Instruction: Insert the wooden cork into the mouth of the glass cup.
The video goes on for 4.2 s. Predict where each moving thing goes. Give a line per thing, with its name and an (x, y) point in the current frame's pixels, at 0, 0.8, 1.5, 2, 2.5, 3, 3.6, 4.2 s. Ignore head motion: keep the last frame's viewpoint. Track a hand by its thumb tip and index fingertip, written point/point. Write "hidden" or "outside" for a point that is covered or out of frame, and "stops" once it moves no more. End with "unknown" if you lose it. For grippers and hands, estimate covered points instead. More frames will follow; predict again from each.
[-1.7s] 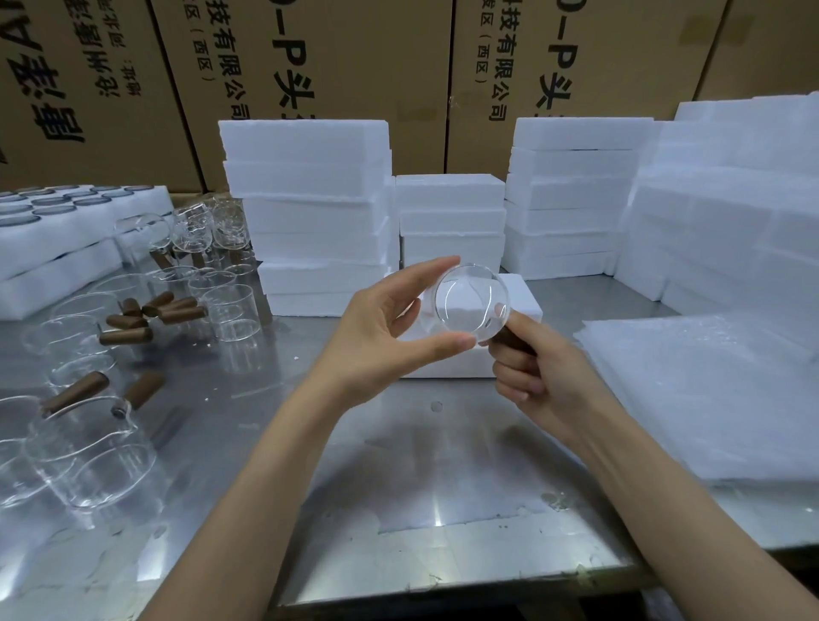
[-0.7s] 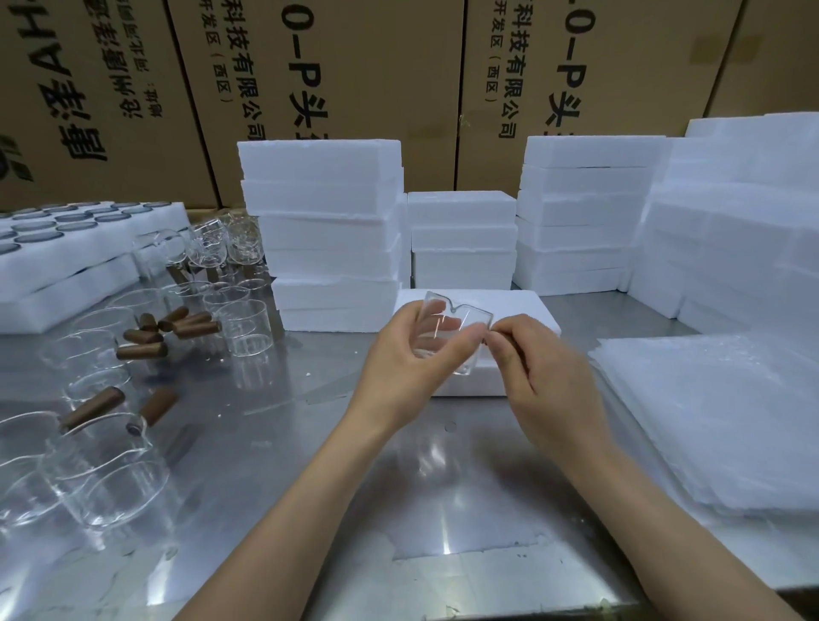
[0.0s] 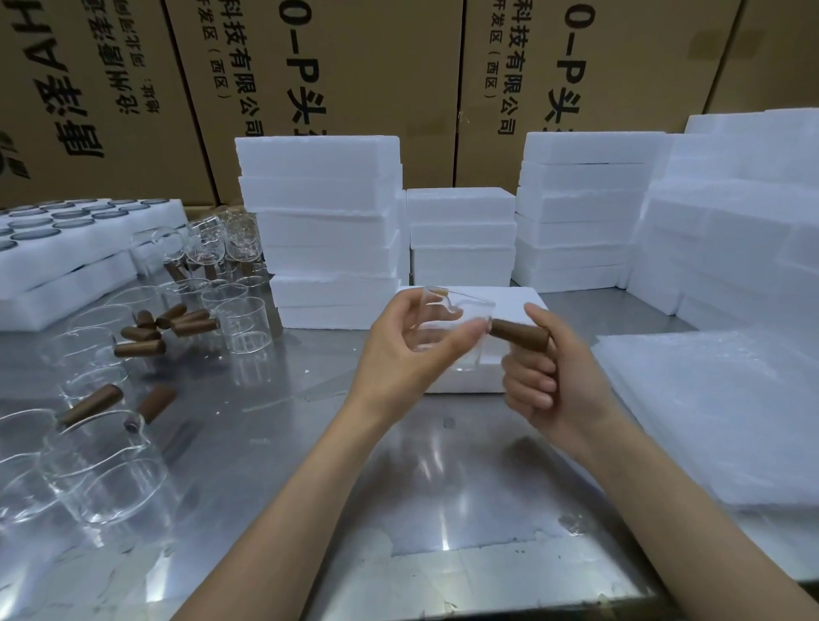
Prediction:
glass cup with wooden handle: (456, 329) (479, 369) (472, 360) (495, 315) (490, 315) (486, 310) (513, 303) (469, 319)
left hand: (483, 325)/(451, 298) (495, 390)/(470, 332) (471, 367)/(461, 328) (509, 376)/(478, 286) (480, 340)/(450, 269) (469, 337)/(447, 275) (507, 354)/(447, 262) (458, 349)/(457, 274)
right hand: (520, 301)/(547, 360) (532, 337)/(519, 346) (508, 310)/(495, 334) (538, 299)/(479, 308) (502, 329)/(480, 323) (520, 314)/(474, 310) (554, 299)/(473, 327) (551, 286)/(522, 283)

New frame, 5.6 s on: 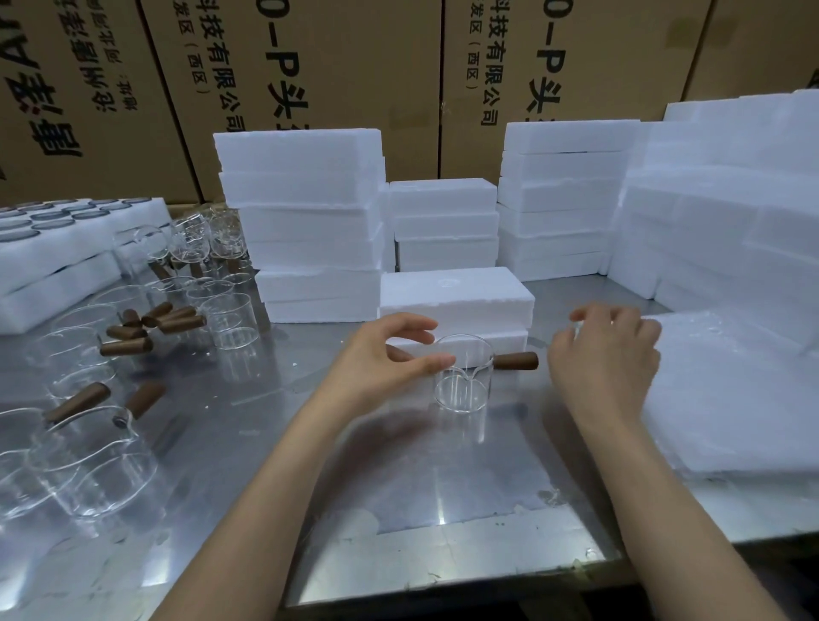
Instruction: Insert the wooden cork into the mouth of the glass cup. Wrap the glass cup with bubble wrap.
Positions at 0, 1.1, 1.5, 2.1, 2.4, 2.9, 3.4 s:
bubble wrap bag: (710, 384) (709, 359) (477, 291) (441, 334) (428, 329) (428, 335) (429, 300)
left hand: (454, 356)/(441, 323) (457, 326)/(453, 331) (420, 280)/(447, 293) (366, 305)/(378, 289) (355, 306)/(367, 294) (352, 292)/(339, 268) (491, 339)/(463, 312)
right hand: (581, 333)/(586, 316) (602, 282)/(607, 289) (419, 340)/(407, 348) (528, 304)/(529, 339) (509, 304)/(504, 310) (496, 307)/(486, 305) (470, 315)/(500, 319)

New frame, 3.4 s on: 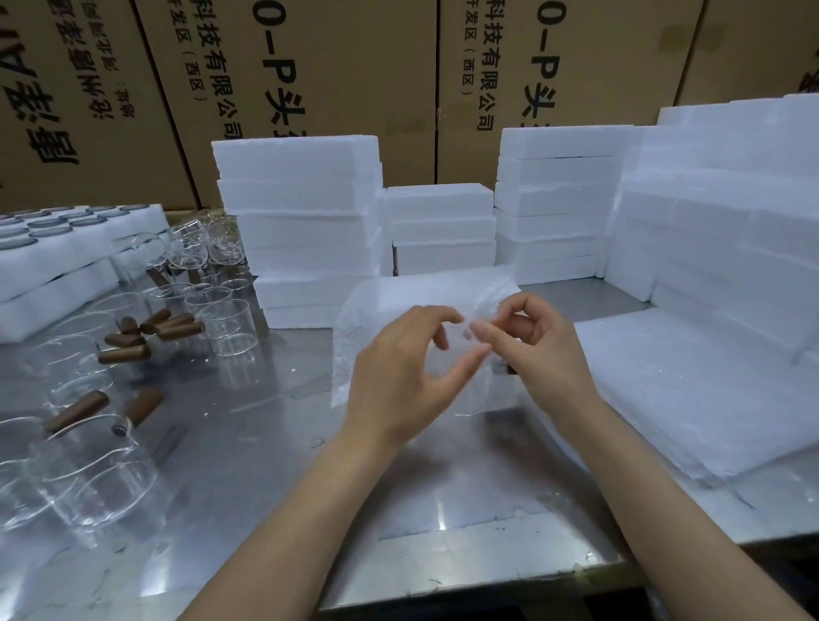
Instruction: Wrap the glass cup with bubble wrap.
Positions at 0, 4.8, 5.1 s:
glass cup with wooden handle: hidden (430, 330) (413, 319)
bubble wrap bag: (429, 307) (484, 345) (439, 313)
left hand: (490, 344)/(462, 317) (455, 342)/(433, 321) (418, 295)/(405, 318)
right hand: (469, 320)/(499, 324) (490, 336)/(474, 326) (538, 296)/(507, 301)

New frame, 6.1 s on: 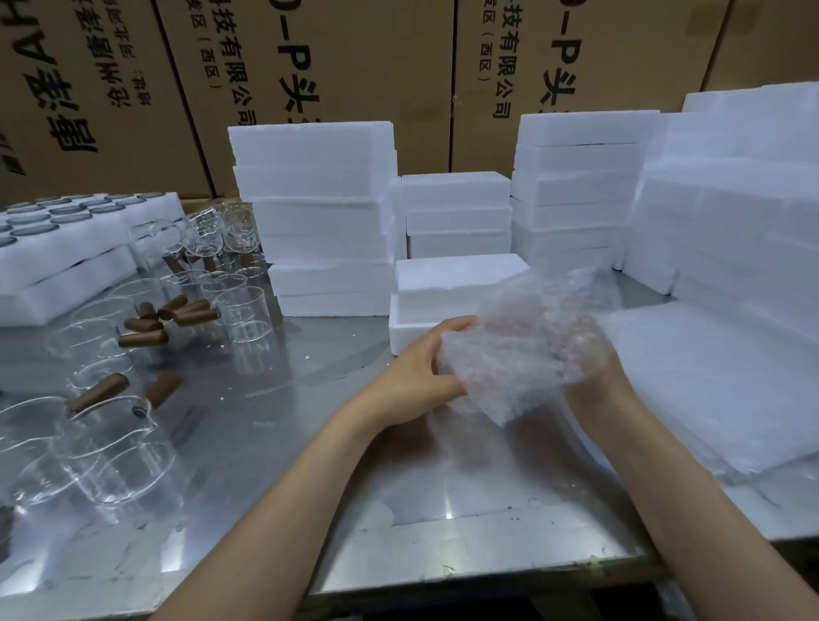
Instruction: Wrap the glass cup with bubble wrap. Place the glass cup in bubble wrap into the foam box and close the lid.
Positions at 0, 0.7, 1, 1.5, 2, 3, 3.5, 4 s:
glass cup with wooden handle: (476, 364) (466, 375) stops
bubble wrap bag: (518, 348) (466, 338) (469, 355) (479, 360) (475, 376) (468, 380) (478, 372) (478, 372)
white foam box lid: (461, 280) (461, 280) (461, 280) (461, 280) (461, 280) (461, 280) (461, 280) (493, 268)
left hand: (483, 379)/(484, 322) (481, 361)/(481, 319) (490, 365)/(474, 308) (504, 378)/(459, 384) (455, 344)/(444, 365) (472, 364)/(464, 335) (390, 303)/(402, 292) (425, 320)/(422, 348)
right hand: (529, 330)/(531, 328) (474, 343)/(488, 361) (470, 350)/(494, 368) (506, 339)/(471, 311) (503, 341)/(468, 348) (478, 343)/(464, 351) (558, 278)/(547, 288) (566, 274)/(557, 288)

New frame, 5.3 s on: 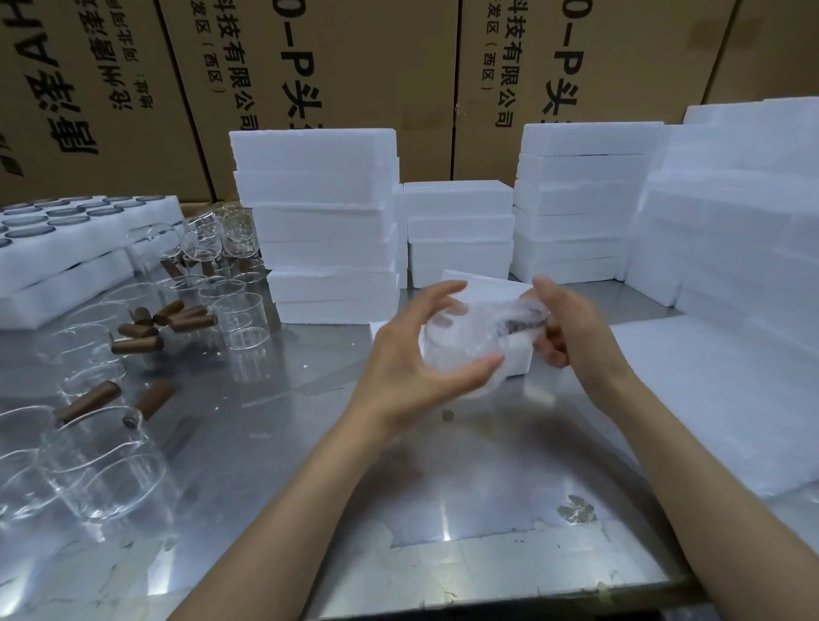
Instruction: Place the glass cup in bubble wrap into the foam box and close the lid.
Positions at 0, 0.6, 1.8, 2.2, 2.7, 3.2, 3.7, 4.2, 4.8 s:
glass cup with wooden handle: (463, 346) (423, 311) (423, 321) (423, 321) hidden hidden hidden hidden hidden
bubble wrap bag: (473, 341) (429, 306) (432, 321) (432, 321) hidden hidden hidden hidden hidden
white foam box lid: (493, 297) (493, 297) (494, 296) (479, 263) (441, 299) (445, 312) (449, 310) (451, 311) (508, 285)
white foam box base: (454, 355) (454, 355) (454, 355) (454, 355) (454, 355) (454, 355) (446, 361) (451, 360) (517, 320)
left hand: (498, 362)/(467, 287) (391, 288)/(386, 277) (397, 307)/(396, 291) (375, 293)/(379, 285) (366, 277)/(400, 280) (381, 307)/(401, 320) (386, 312)/(401, 328) (385, 303)/(404, 308) (467, 275)/(465, 299)
right hand: (529, 272)/(522, 310) (464, 273)/(457, 285) (531, 318)/(524, 275) (515, 291)/(516, 240) (482, 334)/(469, 291) (475, 342)/(467, 310) (482, 296)/(486, 272) (485, 294)/(493, 280) (546, 265)/(554, 257)

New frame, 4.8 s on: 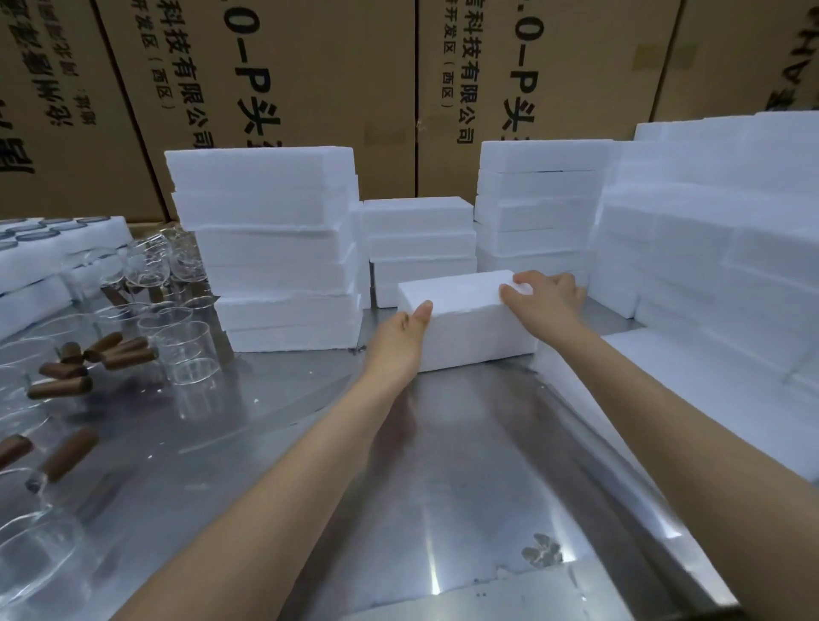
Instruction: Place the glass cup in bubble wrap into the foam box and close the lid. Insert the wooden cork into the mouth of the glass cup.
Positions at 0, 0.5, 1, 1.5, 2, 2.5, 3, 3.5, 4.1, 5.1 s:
white foam box lid: (468, 305) (528, 289) (557, 282) (563, 280) (578, 279) stops
white foam box base: (473, 346) (531, 324) (559, 316) (565, 314) (574, 314) stops
white foam box with lid: (418, 229) (418, 229) (418, 229) (418, 229) (418, 229) (417, 229) (428, 228) (447, 231) (432, 316) (434, 317)
left hand: (425, 297)/(425, 321) (491, 324)/(492, 317) (532, 333)/(526, 314) (537, 334)/(532, 309) (412, 281)/(390, 255) (399, 274)/(368, 246) (402, 273)/(391, 258) (410, 294)/(402, 262) (392, 385)/(375, 358) (230, 362)/(213, 351)
right hand: (506, 283)/(515, 275) (581, 269)/(579, 298) (599, 273)/(609, 270) (604, 275)/(619, 270) (541, 227)/(536, 214) (484, 249)/(482, 233) (490, 256)/(477, 248) (514, 272)/(516, 234) (495, 356)/(491, 332) (498, 359)/(497, 330)

